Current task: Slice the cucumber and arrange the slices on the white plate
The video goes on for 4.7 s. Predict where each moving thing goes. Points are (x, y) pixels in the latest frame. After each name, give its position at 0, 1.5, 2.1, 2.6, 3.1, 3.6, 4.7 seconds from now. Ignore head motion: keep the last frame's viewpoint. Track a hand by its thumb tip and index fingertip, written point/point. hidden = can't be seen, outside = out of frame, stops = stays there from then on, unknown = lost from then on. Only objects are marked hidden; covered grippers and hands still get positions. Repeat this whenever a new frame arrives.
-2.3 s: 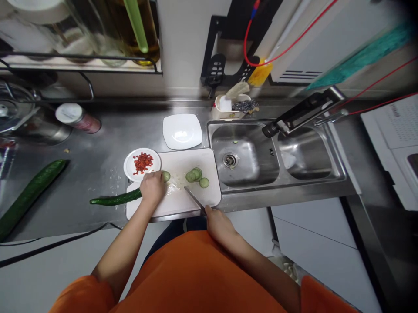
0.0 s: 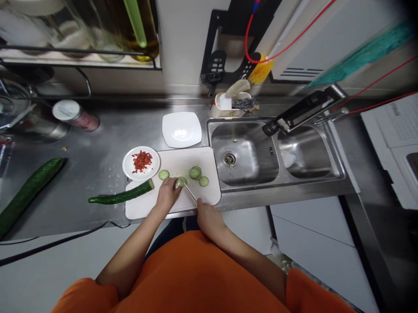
kitchen knife with black handle: (192, 195) (197, 199) (198, 201) (198, 200) (201, 195) (193, 194) (191, 195)
cucumber slice: (182, 182) (166, 174) stops
cucumber slice: (194, 173) (194, 173) (194, 173) (192, 172) (182, 181) stops
left hand: (179, 186)/(179, 179) (161, 176)/(160, 175) (190, 175)/(188, 171) (187, 174)/(187, 172) (180, 184)/(180, 180) stops
right hand: (205, 209)/(199, 206) (215, 219)/(207, 216) (216, 218)/(207, 215) (217, 219)/(208, 214) (217, 215)/(209, 210) (206, 209)/(200, 204) (203, 211)/(196, 206)

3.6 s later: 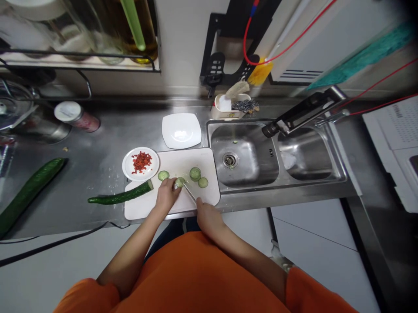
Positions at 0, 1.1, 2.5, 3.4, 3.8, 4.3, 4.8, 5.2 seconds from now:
cucumber slice: (181, 182) (181, 183) (163, 175) stops
cucumber slice: (195, 174) (195, 174) (195, 174) (181, 178) stops
left hand: (178, 187)/(177, 179) (178, 186)/(178, 180) (185, 174)/(184, 171) (175, 178)/(177, 176) (177, 185)/(177, 177) stops
right hand: (204, 210)/(198, 205) (202, 213)/(195, 208) (214, 221)/(204, 215) (215, 217)/(207, 213) (212, 214)/(205, 208) (202, 209)/(196, 204) stops

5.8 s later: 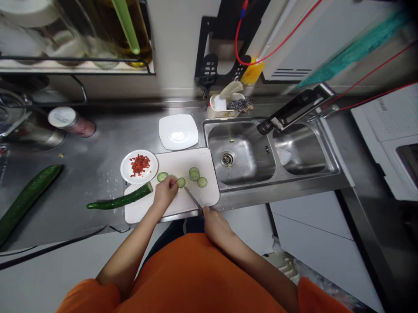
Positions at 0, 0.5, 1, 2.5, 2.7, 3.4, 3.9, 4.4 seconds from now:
kitchen knife with black handle: (195, 200) (196, 199) (196, 200) (200, 195) (199, 194) (190, 189) (189, 191) (196, 200)
cucumber slice: (181, 183) (164, 176) hidden (162, 175) (162, 175) (162, 175) (162, 175) hidden
cucumber slice: (194, 176) (194, 176) (194, 176) (181, 178) stops
left hand: (176, 184)/(176, 183) (158, 178)/(159, 178) (173, 176)/(173, 173) (181, 182)/(178, 173) stops
right hand: (214, 222)/(205, 215) (213, 219)/(205, 213) (215, 219)/(206, 214) (217, 213)/(210, 208) (215, 212)/(208, 208) (201, 205)/(196, 199) (199, 205)/(194, 197) (212, 221)/(204, 215)

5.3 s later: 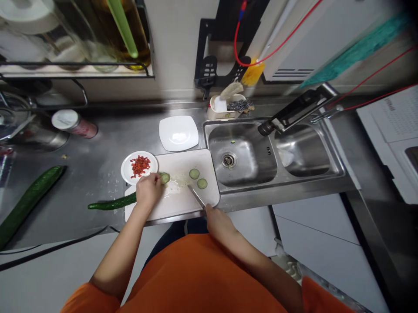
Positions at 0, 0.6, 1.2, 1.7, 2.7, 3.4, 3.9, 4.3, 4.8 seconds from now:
kitchen knife with black handle: (199, 198) (200, 200) (202, 200) (201, 197) (191, 192) (195, 198) (201, 198) (200, 196) (198, 195)
cucumber slice: (194, 174) (194, 174) (195, 175) (181, 181) (182, 181) (182, 181) (183, 180) (181, 181) (165, 176)
left hand: (159, 179)/(159, 179) (185, 177)/(183, 170) (192, 177)/(191, 173) (178, 183)/(178, 177) (179, 185)/(179, 179) (180, 185)/(179, 178) (180, 181)/(181, 178) (177, 179)/(179, 178) (159, 175)/(160, 174)
right hand: (216, 219)/(208, 213) (218, 219)/(209, 214) (219, 220)/(210, 215) (217, 215)/(209, 211) (202, 207)/(197, 201) (209, 218)/(201, 210) (218, 221)/(209, 212) (217, 218)/(209, 209) (216, 217)/(207, 209)

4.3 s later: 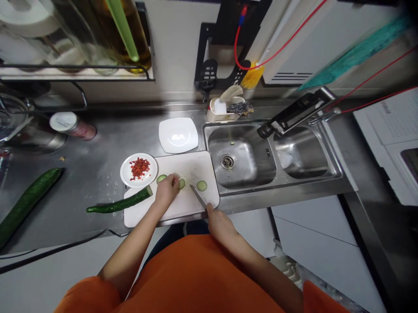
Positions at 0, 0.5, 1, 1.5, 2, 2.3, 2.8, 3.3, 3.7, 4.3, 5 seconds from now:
kitchen knife with black handle: (199, 198) (198, 197) (198, 200) (200, 204) (194, 200) (199, 192) (196, 196) (191, 194) (191, 195) (197, 205) (201, 201)
cucumber slice: (181, 183) (165, 179) (162, 180) (162, 180) (162, 180) (162, 180) (162, 180) (162, 180) (162, 180) (162, 180) hidden
cucumber slice: (202, 186) (202, 186) (202, 186) (203, 187) (176, 182) (183, 183) (182, 184) (182, 183) (182, 183) (182, 183) (174, 181)
left hand: (176, 182)/(178, 180) (159, 178)/(160, 176) (184, 178)/(185, 173) (199, 185)/(202, 183) (174, 186)/(173, 183) (181, 188)/(179, 180) (181, 189)/(180, 182) (180, 188)/(180, 181) (180, 188)/(180, 181) (182, 188)/(180, 179) (171, 182)/(170, 183)
right hand: (217, 220)/(208, 212) (216, 220)/(207, 211) (215, 221)/(206, 212) (214, 220)/(206, 214) (211, 219)/(203, 211) (212, 211)/(206, 204) (208, 212)/(202, 206) (204, 211)/(198, 206) (203, 212)/(196, 205) (212, 228)/(204, 220) (220, 225)/(210, 217)

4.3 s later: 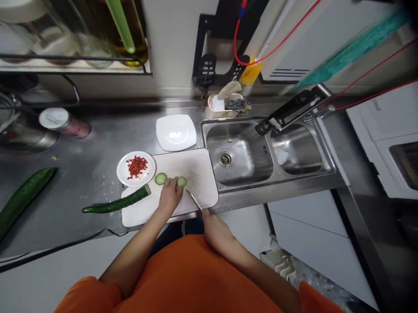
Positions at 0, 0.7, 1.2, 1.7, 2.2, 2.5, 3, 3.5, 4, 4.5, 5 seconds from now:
kitchen knife with black handle: (197, 203) (201, 198) (201, 192) (210, 177) (209, 177) (208, 177) (209, 176) (208, 177) (209, 176) (208, 176) (210, 188)
small round dish of red pieces: (136, 169) (136, 169) (136, 169) (136, 169) (137, 168) (130, 167) stops
cucumber slice: (182, 181) (174, 180) (162, 178) (158, 176) stops
left hand: (181, 186)/(179, 177) (170, 180)/(169, 181) (162, 178)/(162, 171) (165, 181)/(167, 175) (157, 169)/(154, 167) (150, 168)/(150, 170) (144, 171)/(143, 170) (143, 176)/(141, 175) (162, 182)/(167, 174) (163, 176)/(162, 167) (167, 148)/(166, 147)
right hand: (212, 225)/(204, 218) (219, 222)/(209, 214) (212, 209)/(208, 200) (214, 200)/(210, 185) (212, 200)/(208, 185) (212, 199)/(208, 184) (212, 199)/(207, 184) (213, 200)/(207, 184) (212, 198)/(208, 184) (209, 192)/(209, 180) (198, 140)/(196, 140)

